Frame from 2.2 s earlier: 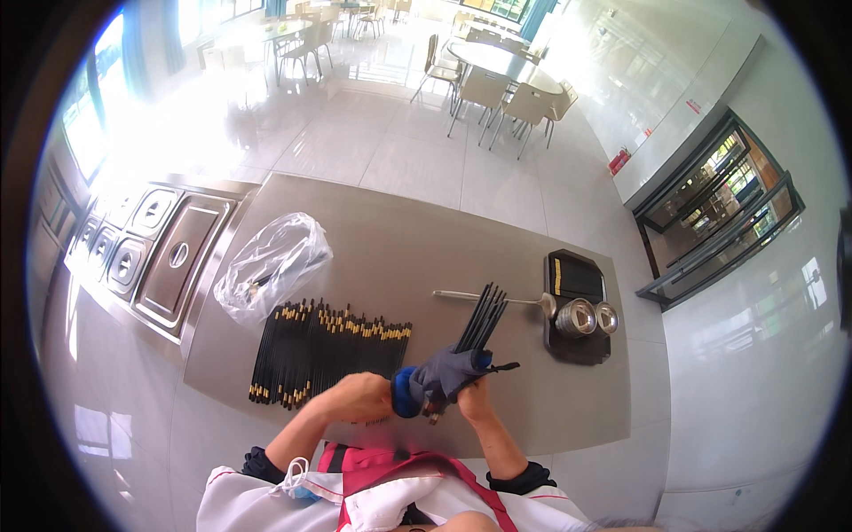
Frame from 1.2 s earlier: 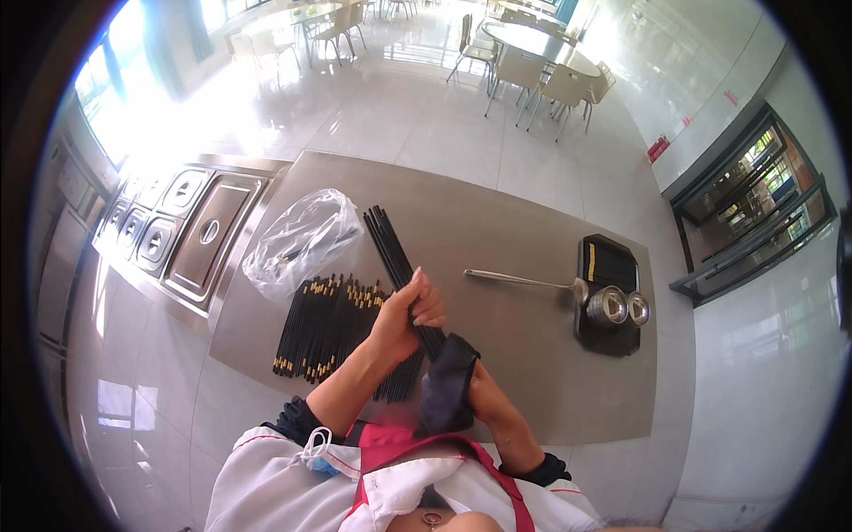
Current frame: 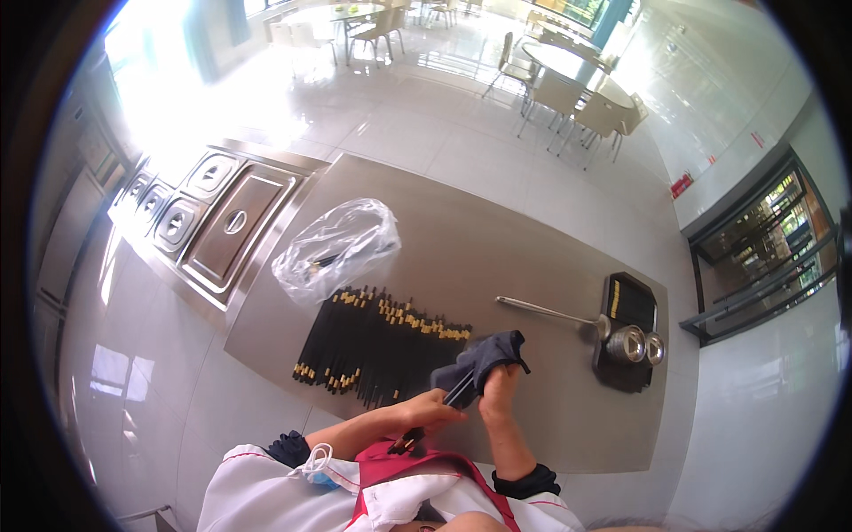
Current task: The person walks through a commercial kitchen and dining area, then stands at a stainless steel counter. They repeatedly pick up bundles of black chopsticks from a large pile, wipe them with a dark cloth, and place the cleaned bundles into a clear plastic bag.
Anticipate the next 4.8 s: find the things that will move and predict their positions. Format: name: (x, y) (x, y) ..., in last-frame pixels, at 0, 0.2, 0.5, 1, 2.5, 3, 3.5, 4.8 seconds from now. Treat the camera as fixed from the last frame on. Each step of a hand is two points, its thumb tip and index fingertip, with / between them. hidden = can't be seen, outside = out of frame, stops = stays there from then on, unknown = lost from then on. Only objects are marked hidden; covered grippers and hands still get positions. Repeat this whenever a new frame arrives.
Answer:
bundle of black chopsticks: (450, 396) (428, 405) (316, 283) (359, 248) hidden hidden hidden hidden
bundle of black chopsticks: hidden hidden hidden hidden (444, 359) (446, 363) (451, 358) (333, 314)
dark gray and blue cloth: (485, 362) (501, 351) (517, 379) (482, 399) (494, 410) stops
left hand: (464, 417)/(439, 423) (434, 421)/(412, 427) (332, 298)/(317, 308) (345, 259)/(344, 258) (430, 391)/(413, 376) (439, 391)/(429, 380) (429, 397)/(425, 375) (349, 350)/(338, 356)
right hand: (491, 352)/(489, 348) (534, 336)/(526, 342) (531, 364)/(521, 371) (510, 387)/(500, 388) (423, 394)/(460, 380) (437, 394)/(455, 391) (447, 391)/(453, 390) (486, 413)/(504, 402)

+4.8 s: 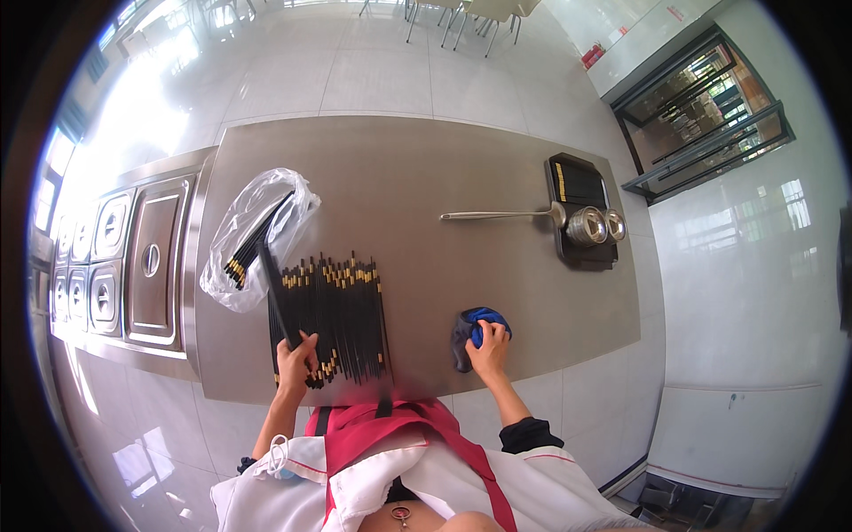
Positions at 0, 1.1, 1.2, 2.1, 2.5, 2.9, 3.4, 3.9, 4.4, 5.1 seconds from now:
bundle of black chopsticks: (284, 309) (325, 314) (350, 320) (406, 329) (425, 327) (456, 329) (484, 314) (501, 325) (506, 333) (544, 316)
dark gray and blue cloth: (478, 334) (522, 445) (527, 405) (524, 399) (517, 359) (485, 362) (474, 363) (478, 327) (482, 337) (494, 330)
left hand: (315, 338)/(308, 349) (345, 354)/(343, 349) (365, 356)/(364, 348) (414, 372)/(423, 362) (433, 375)/(440, 360) (456, 382)/(467, 372) (470, 370)/(471, 368) (481, 387)/(507, 357) (484, 381)/(486, 380) (443, 313)/(473, 309)
right hand: (472, 336)/(486, 319) (530, 431)/(526, 435) (534, 396)/(527, 396) (538, 397)/(528, 392) (548, 354)/(530, 335) (528, 377)/(502, 344) (489, 403)/(471, 384) (496, 334)/(477, 317) (505, 328)/(477, 321) (524, 315)/(523, 297)

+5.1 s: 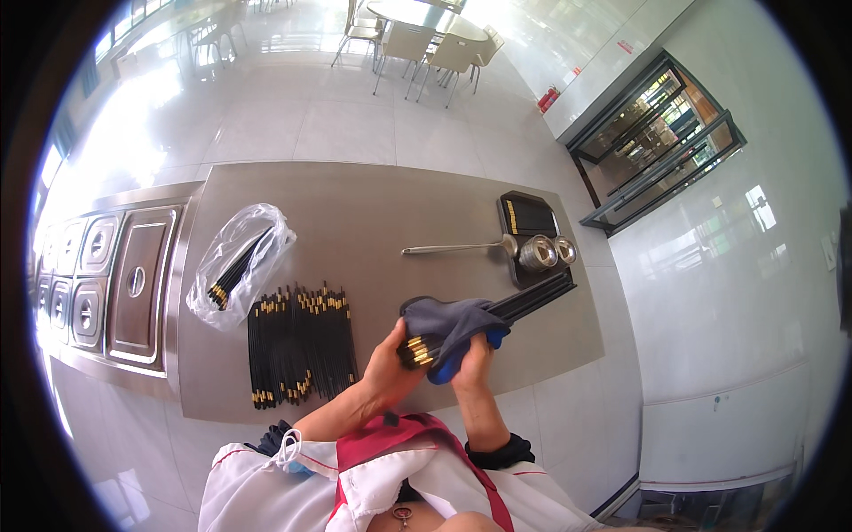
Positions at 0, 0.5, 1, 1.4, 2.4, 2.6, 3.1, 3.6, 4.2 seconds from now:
bundle of black chopsticks: (493, 317) (486, 320) (461, 367) (478, 317) (446, 308) (450, 311) (448, 328) (427, 294) (443, 297)
dark gray and blue cloth: (450, 332) (445, 333) (499, 323) (441, 354) (465, 344) (473, 350) (558, 313) (523, 330) (472, 345)
left hand: (404, 318)/(430, 315) (420, 356)/(414, 338) (436, 411)/(430, 409) (429, 389)/(432, 392) (420, 375)/(430, 376) (422, 385)/(431, 382) (421, 391)/(423, 393) (416, 361)/(417, 365) (428, 369)/(430, 374)
right hand: (475, 317)/(473, 304) (452, 325)/(454, 313) (523, 310)/(503, 296) (445, 344)/(444, 326) (461, 343)/(455, 334) (481, 334)/(476, 322) (595, 304)/(588, 288) (540, 321)/(531, 309) (459, 339)/(455, 330)

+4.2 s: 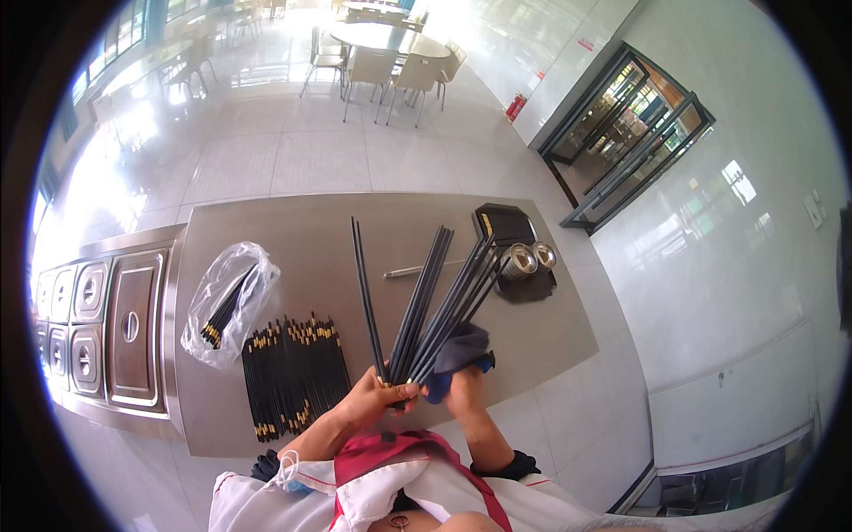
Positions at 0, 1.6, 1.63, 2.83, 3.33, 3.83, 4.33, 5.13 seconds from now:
bundle of black chopsticks: (423, 317) (436, 348) (435, 349) (444, 355) (439, 329) (441, 336) (437, 333) (431, 337)
dark gray and blue cloth: (458, 359) (450, 342) (447, 342) (439, 348) (420, 359) (452, 339) (438, 356) (413, 360)
left hand: (417, 387)/(420, 392) (418, 412)/(407, 422) (417, 411)/(406, 421) (422, 415)/(422, 421) (414, 410)/(411, 418) (416, 408)/(411, 413) (411, 406)/(402, 414) (419, 405)/(415, 421)
right hand: (445, 355)/(440, 347) (513, 342)/(466, 308) (513, 350)/(469, 311) (459, 323)/(450, 312) (423, 348)/(413, 340) (453, 329)/(448, 321) (448, 341)/(433, 338) (425, 340)/(417, 329)

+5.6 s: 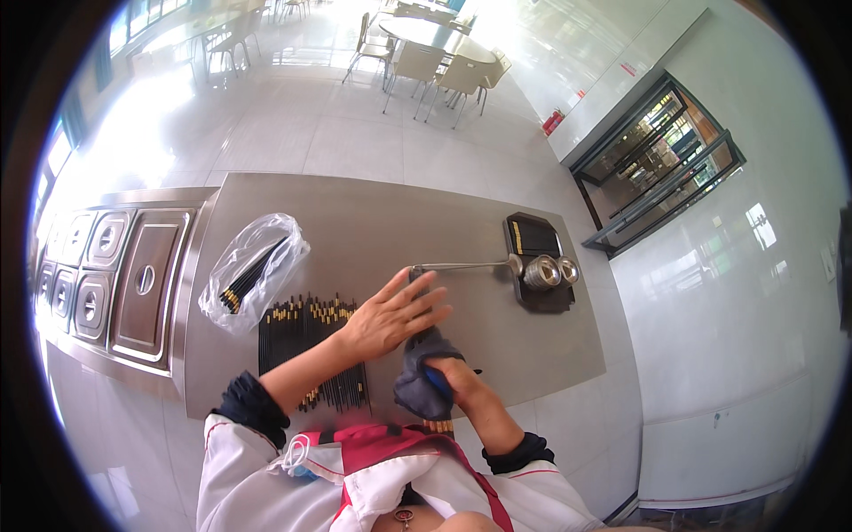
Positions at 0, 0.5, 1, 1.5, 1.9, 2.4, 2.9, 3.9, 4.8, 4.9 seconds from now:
bundle of black chopsticks: (429, 352) (414, 371) (406, 317) (437, 324) (421, 316) (431, 315) (432, 319) (429, 311) (420, 312) (432, 317)
dark gray and blue cloth: (426, 375) (479, 399) (473, 370) (464, 348) (531, 300) (450, 360) (518, 299) (469, 337) (476, 337) (427, 348)
left hand: (417, 322)/(426, 309) (371, 365)/(372, 352) (381, 347)/(404, 366) (420, 368)/(413, 394) (413, 379)/(419, 398) (424, 370)/(426, 389) (427, 378)/(428, 388) (423, 364)/(427, 370) (413, 366)/(418, 382) (418, 372)/(425, 385)
right hand: (422, 352)/(413, 353) (484, 377)/(465, 376) (504, 354)/(487, 342) (470, 331)/(467, 321) (569, 305)/(543, 273) (442, 354)/(440, 352) (537, 290)/(525, 278) (457, 335)/(452, 330) (507, 321)/(469, 305) (470, 337)/(438, 331)

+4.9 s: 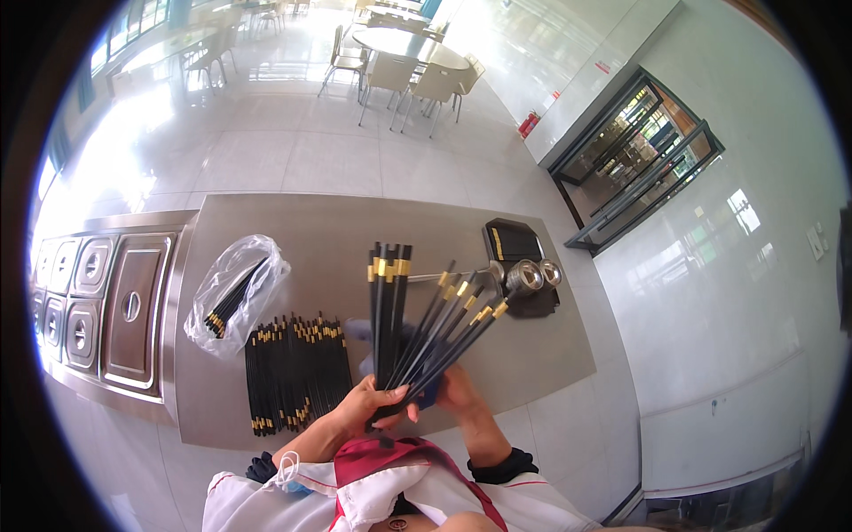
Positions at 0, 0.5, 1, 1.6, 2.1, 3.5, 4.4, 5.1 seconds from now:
bundle of black chopsticks: (413, 332) (430, 354) (439, 358) (453, 376) (429, 349) (443, 349) (446, 369) (436, 344)
dark gray and blue cloth: (410, 363) (473, 318) (413, 347) (449, 321) (508, 323) (469, 338) (478, 312) (480, 346)
left hand: (403, 388)/(411, 400) (417, 409)/(416, 421) (403, 408)/(427, 425) (420, 417)/(443, 434) (386, 372)/(425, 404) (422, 397)/(440, 407) (414, 396)/(417, 429) (411, 405)/(397, 421)
right hand: (453, 350)/(421, 345) (501, 297)/(487, 291) (431, 352)/(406, 338) (478, 300)/(464, 291) (538, 309)/(507, 283) (489, 312)/(460, 299) (526, 281)/(512, 272) (498, 324)/(460, 304)

